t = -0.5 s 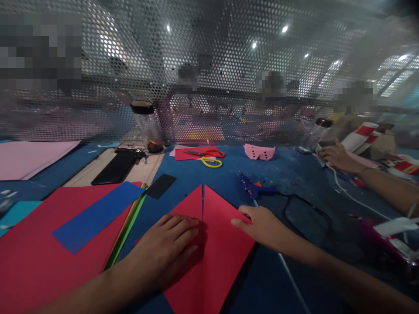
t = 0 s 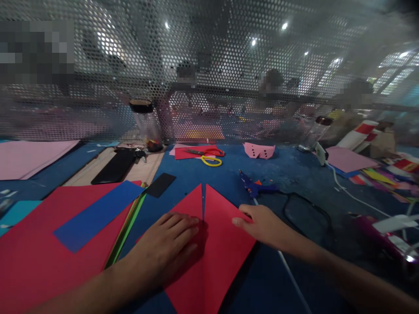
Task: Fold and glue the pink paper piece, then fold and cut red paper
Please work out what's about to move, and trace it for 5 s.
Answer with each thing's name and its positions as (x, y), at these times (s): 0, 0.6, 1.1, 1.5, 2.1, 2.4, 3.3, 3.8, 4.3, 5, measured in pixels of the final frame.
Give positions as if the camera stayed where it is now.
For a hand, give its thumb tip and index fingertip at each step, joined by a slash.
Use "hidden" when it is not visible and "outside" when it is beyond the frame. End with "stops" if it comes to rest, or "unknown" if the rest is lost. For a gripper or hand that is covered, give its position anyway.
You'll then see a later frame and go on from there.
red paper sheet: (213, 244) (212, 241) (212, 240) (212, 240) (211, 239) (211, 235) (216, 225) (215, 223) (211, 224) (205, 228)
left hand: (197, 243)/(207, 235) (191, 226)/(188, 197) (191, 231)/(192, 199) (192, 232)/(193, 201) (188, 219)/(185, 196) (185, 210)/(181, 190) (176, 198)/(177, 192) (173, 193)/(183, 190) (170, 192)/(166, 181) (186, 238)/(196, 215)
right hand: (235, 218)/(249, 222) (234, 220)/(247, 223) (234, 221)/(247, 223) (234, 222)/(247, 224) (233, 218)/(248, 223) (236, 216)/(248, 221) (245, 207)/(257, 214) (244, 198)/(251, 207) (235, 200)/(234, 198) (233, 210)/(228, 211)

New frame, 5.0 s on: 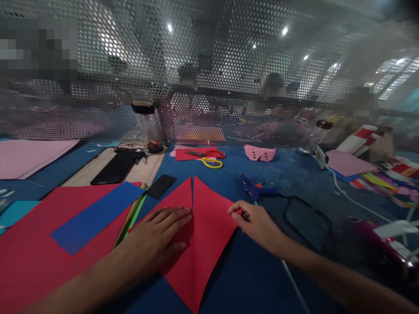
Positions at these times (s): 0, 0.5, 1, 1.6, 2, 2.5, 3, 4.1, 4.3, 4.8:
left hand: (186, 241)/(197, 218) (187, 243)/(197, 218) (184, 242)/(198, 228) (184, 245)/(198, 230) (182, 245)/(197, 233) (184, 248)/(195, 244) (184, 248)/(196, 244) (186, 258)/(201, 252) (185, 258)/(200, 251) (184, 267)/(204, 264)
right hand: (234, 214)/(229, 214) (236, 217)/(229, 218) (230, 225)/(223, 223) (233, 229)/(224, 231) (228, 233)/(222, 232) (230, 234)/(221, 235) (231, 236)/(222, 238) (228, 233)/(220, 235) (230, 235)/(220, 238) (227, 236)/(221, 237)

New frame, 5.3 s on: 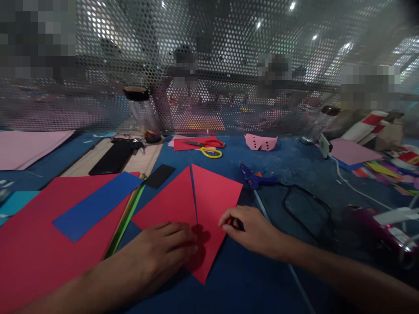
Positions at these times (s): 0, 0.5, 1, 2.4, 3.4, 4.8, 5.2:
red paper sheet: (211, 215) (214, 211) (213, 211) (219, 212) (215, 218) stops
red paper triangle: hidden (175, 211) (175, 211) (169, 205) (177, 215) stops
left hand: (186, 257)/(204, 252) (187, 256)/(205, 251) (190, 256)/(205, 252) (193, 244)/(191, 238) (179, 222)/(180, 189) (182, 221)/(182, 194) (182, 221)/(182, 194)
right hand: (226, 227)/(221, 227) (228, 225)/(222, 225) (228, 226)/(222, 226) (229, 235)/(221, 238) (231, 212)/(224, 212) (228, 215)/(222, 217) (229, 215)/(222, 217)

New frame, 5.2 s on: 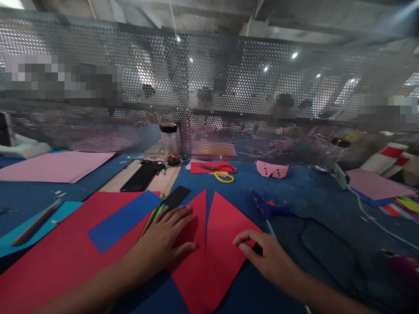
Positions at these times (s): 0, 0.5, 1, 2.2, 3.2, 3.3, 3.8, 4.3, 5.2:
red paper sheet: (226, 244) (225, 245) (225, 244) (225, 244) (226, 246) (228, 250) (229, 265) (220, 234) (226, 231)
red paper triangle: (191, 237) (192, 244) (192, 240) (189, 242) (189, 245) (190, 249) (185, 261) stops
left hand: (195, 245)/(196, 216) (196, 269)/(204, 222) (190, 302)/(207, 233) (191, 235)/(185, 211) (192, 236)/(195, 219) (194, 237)/(199, 217) (190, 250)/(200, 210) (188, 216)/(185, 200) (191, 226)/(193, 215)
right hand: (241, 244)/(234, 245) (241, 243)/(234, 244) (241, 243)/(234, 243) (241, 244)/(233, 245) (243, 243)/(235, 243) (247, 245)/(238, 246) (249, 267)/(236, 271) (241, 247)/(232, 231) outside/(196, 280)

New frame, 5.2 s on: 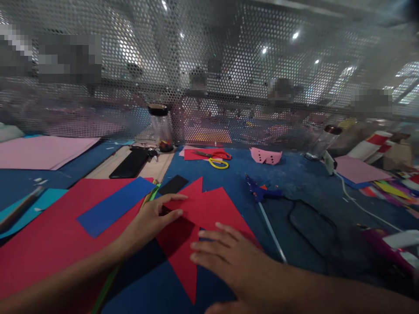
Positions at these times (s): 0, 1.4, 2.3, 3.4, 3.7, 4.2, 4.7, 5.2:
red paper sheet: (219, 214) (222, 218) (228, 228) (210, 218) stops
red paper triangle: (180, 242) (160, 210) (96, 219) stops
left hand: (185, 210)/(186, 200) (185, 214)/(189, 208) (181, 219)/(189, 208) (182, 235)/(184, 236) (185, 239)/(188, 235) (183, 237)/(183, 239) stops
right hand: outside/(190, 257) (210, 165)/(203, 165) (146, 205)/(142, 194) (228, 237)/(225, 233) (228, 236)/(224, 234) (226, 242)/(227, 240) (228, 242)/(231, 242) (228, 240)/(233, 241)

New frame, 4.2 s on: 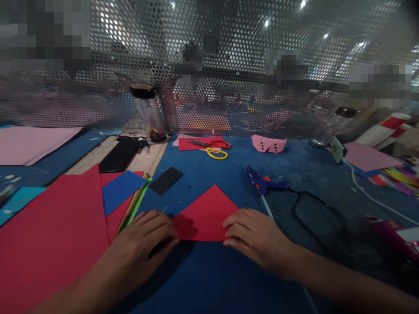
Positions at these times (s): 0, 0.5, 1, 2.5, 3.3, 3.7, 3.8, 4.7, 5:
left hand: (178, 238)/(178, 240) (178, 236)/(174, 242) (179, 234)/(174, 241) (185, 238)/(178, 245) (186, 238)/(181, 246) (188, 238)/(181, 246) (188, 238)/(180, 246) (198, 239)/(195, 246) (193, 235)/(189, 242)

